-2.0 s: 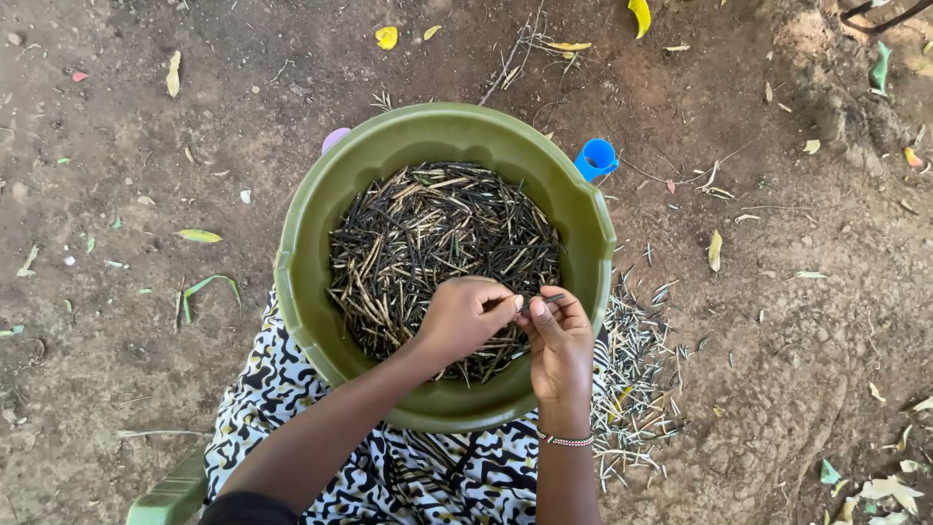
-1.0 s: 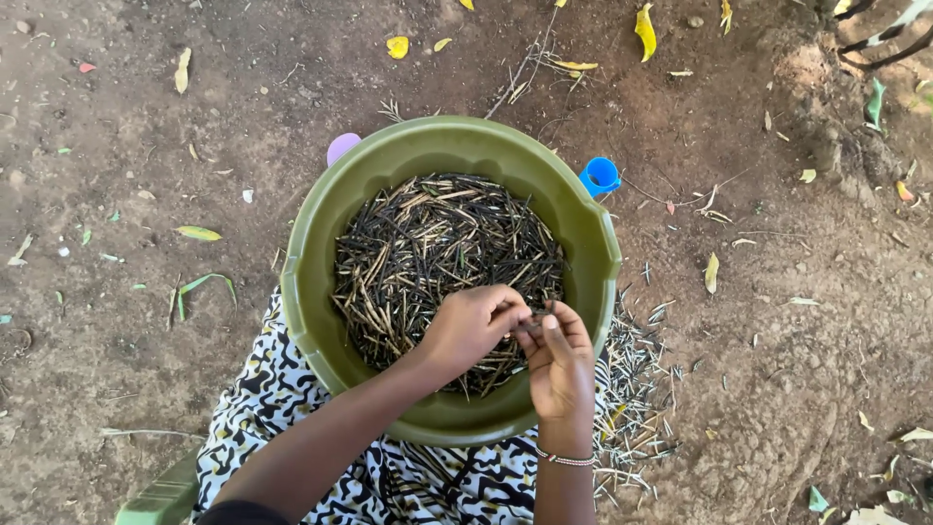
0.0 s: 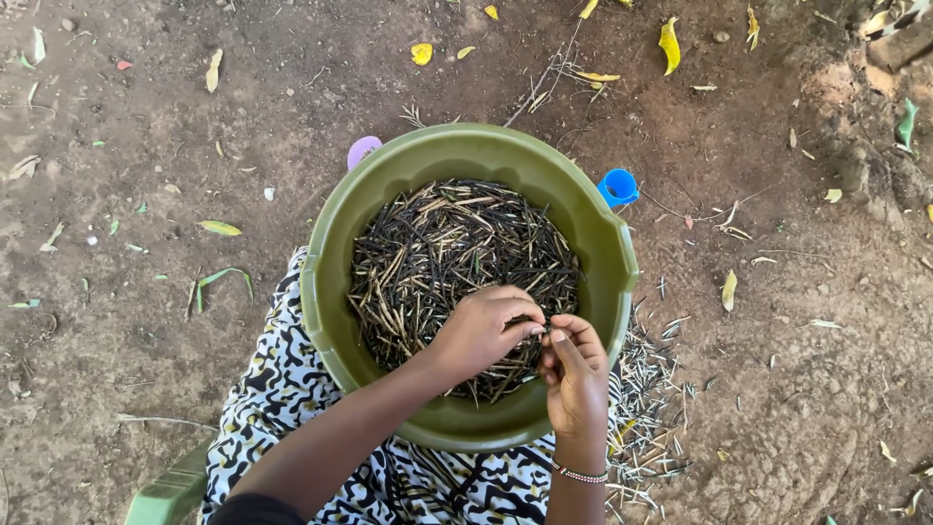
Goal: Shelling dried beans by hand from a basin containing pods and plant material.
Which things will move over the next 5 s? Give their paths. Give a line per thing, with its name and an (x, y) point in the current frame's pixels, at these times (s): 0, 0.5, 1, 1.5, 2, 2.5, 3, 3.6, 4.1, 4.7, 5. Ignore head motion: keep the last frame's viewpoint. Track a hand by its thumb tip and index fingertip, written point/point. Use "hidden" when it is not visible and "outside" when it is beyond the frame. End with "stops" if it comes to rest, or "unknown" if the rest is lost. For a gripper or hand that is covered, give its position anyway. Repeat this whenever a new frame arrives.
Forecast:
dark dried bean pod: (547, 331) (553, 331) (541, 323) (539, 325) (552, 323) (534, 321) (516, 322) (542, 315) (544, 336) (545, 331) (537, 328)
left hand: (540, 325)/(540, 323) (548, 336)/(547, 329) (534, 314)/(530, 318) (536, 304)/(516, 320) (536, 308)/(527, 316) (535, 307)/(516, 331) (520, 306)/(530, 316) (539, 309)/(541, 317) (545, 344)/(541, 343) (537, 329)/(542, 337) (524, 319)/(533, 340)
right hand: (556, 331)/(556, 322) (568, 324)/(559, 325) (555, 321)/(549, 325) (564, 320)/(557, 328) (575, 323)/(569, 320) (539, 324)/(531, 316) (517, 321)/(522, 315) (565, 326)/(566, 305) (563, 323)/(563, 308) (561, 324)/(564, 335) (550, 323)/(556, 332)

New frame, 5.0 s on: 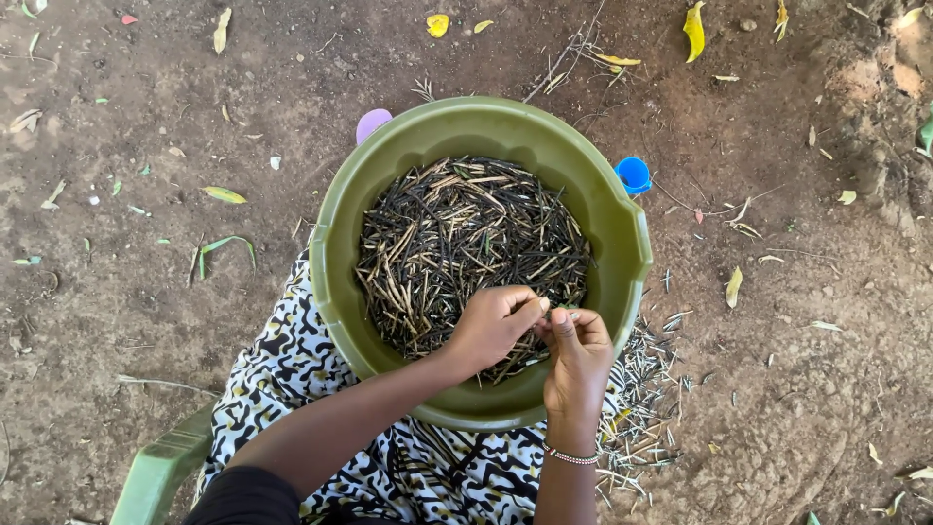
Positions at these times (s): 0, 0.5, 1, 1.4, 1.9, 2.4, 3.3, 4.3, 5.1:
dark dried bean pod: (548, 314) (544, 311) (554, 315) (558, 318) (564, 312) (563, 319) (517, 320) hidden hidden
left hand: (536, 304)/(543, 326) (534, 297)/(535, 325) (546, 306)/(542, 324) (560, 329)/(559, 312) (545, 316)/(556, 305) (559, 318)/(563, 312) (483, 267)/(552, 274) (478, 205)/(495, 174) (511, 277)/(514, 270)
right hand: (561, 309)/(566, 319) (542, 315)/(553, 310) (563, 315)/(568, 307) (567, 319)/(578, 311) (573, 310)/(582, 307) (574, 316)/(583, 313) (564, 313)/(549, 306) (621, 328)/(628, 314) (567, 321)/(565, 300)

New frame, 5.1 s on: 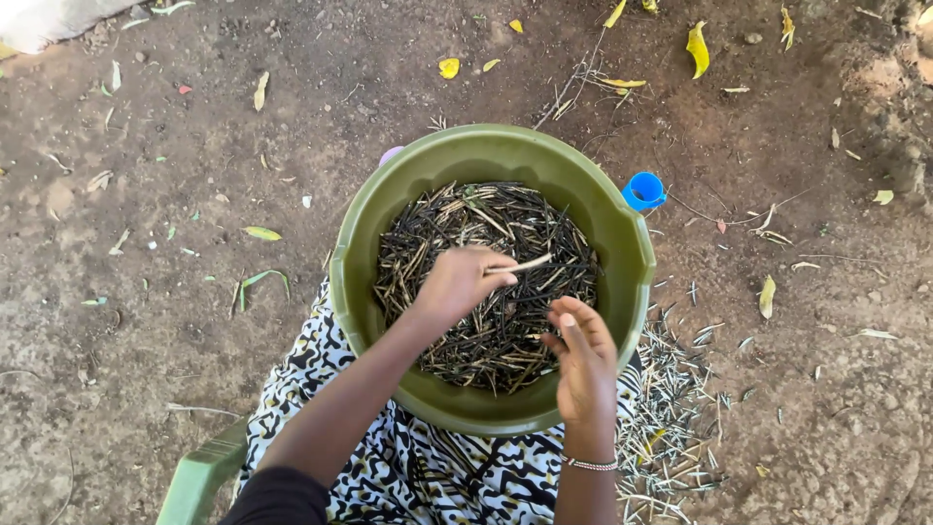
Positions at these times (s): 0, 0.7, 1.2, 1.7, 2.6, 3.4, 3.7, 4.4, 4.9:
pale tan bean pod: (522, 265) (561, 331) (554, 327) (556, 327) (518, 300) (524, 304) (527, 308) (531, 317) (529, 310)
left hand: (513, 280)/(516, 274) outside/(549, 513) unknown
right hand: (567, 317)/(565, 299) (572, 319)/(562, 308) (565, 312)/(554, 301) (546, 321)/(554, 299) (523, 319)/(512, 328) (538, 317)/(524, 323) (539, 318)/(524, 324) (543, 316)/(532, 320) (524, 316)/(528, 308)

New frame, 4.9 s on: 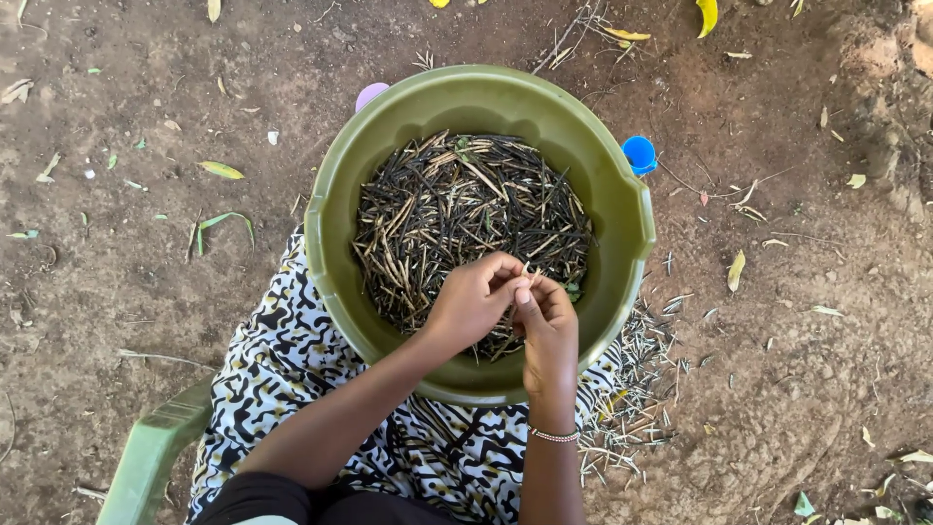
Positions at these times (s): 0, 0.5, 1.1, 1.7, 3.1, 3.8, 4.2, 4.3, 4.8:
pale tan bean pod: (528, 283) (519, 300) (546, 288) (499, 291) (554, 299) (542, 304) (537, 306) (536, 307) (538, 300)
left hand: (522, 280)/(526, 277) (508, 260)/(506, 267) (510, 260)/(529, 261) (488, 245)/(502, 247) (545, 316)/(546, 316) (533, 314)/(529, 311) (535, 313)/(522, 310) (534, 312)/(522, 309) (536, 312)/(532, 307)
right hand: (521, 289)/(525, 280) (544, 287)/(529, 286) (553, 289)/(544, 275) (508, 308)/(525, 274) (558, 300)/(562, 290) (547, 296)/(553, 292) (543, 294)/(554, 298) (543, 293)/(554, 299) (546, 293)/(546, 292)

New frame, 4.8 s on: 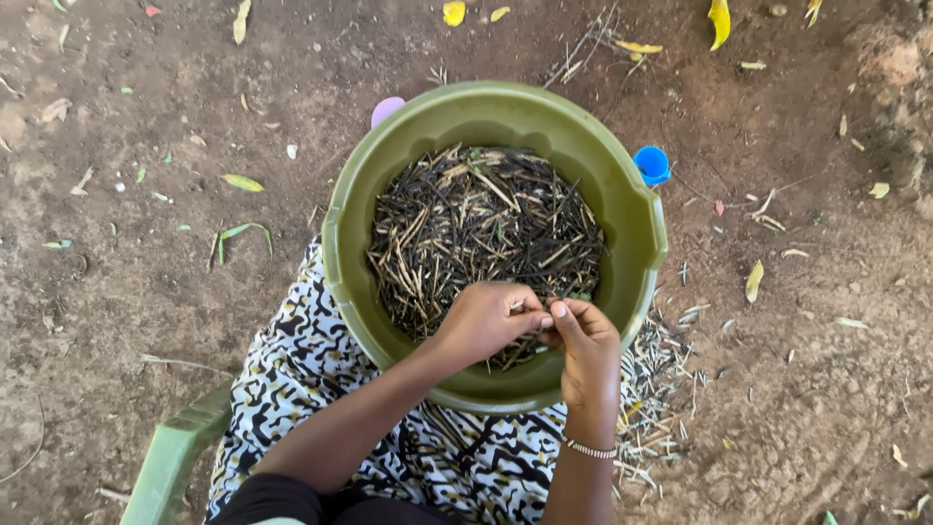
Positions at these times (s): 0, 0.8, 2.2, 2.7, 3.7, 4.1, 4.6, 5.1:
left hand: (546, 321)/(542, 317) (544, 327)/(538, 327) (534, 321)/(512, 334) (532, 317)/(515, 326) (534, 316)/(519, 322) (534, 313)/(516, 321) (533, 314)/(530, 330) (542, 313)/(539, 329)
right hand: (557, 302)/(556, 302) (559, 306)/(551, 304) (568, 303)/(563, 292) (564, 317)/(557, 286) (559, 315)/(546, 293) (559, 333)/(550, 289) (564, 302)/(571, 281) (574, 302)/(570, 289)

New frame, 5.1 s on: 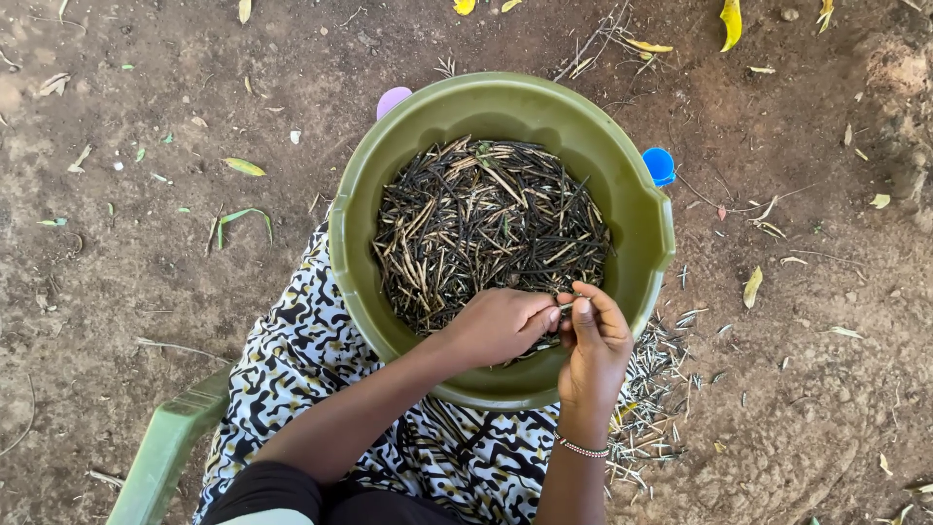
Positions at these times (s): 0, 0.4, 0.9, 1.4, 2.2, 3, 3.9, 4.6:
pale tan bean pod: (566, 305) (551, 303) (532, 300) (608, 319) hidden hidden hidden hidden
black bean pod: hidden hidden hidden hidden hidden hidden (578, 296) (571, 314)
left hand: (552, 309)/(547, 325) (553, 306)/(550, 309) (491, 244)/(550, 255) (468, 227)/(520, 223) (552, 251)/(556, 244) (517, 198)/(523, 204) (578, 284)/(575, 279) (535, 210)/(552, 220)
right hand: (584, 300)/(580, 286) (638, 312)/(630, 291) (530, 306)/(543, 276) (611, 314)/(606, 290) (657, 327)/(658, 309) (636, 319)/(636, 302) (596, 305)/(602, 283) (614, 304)/(595, 304)

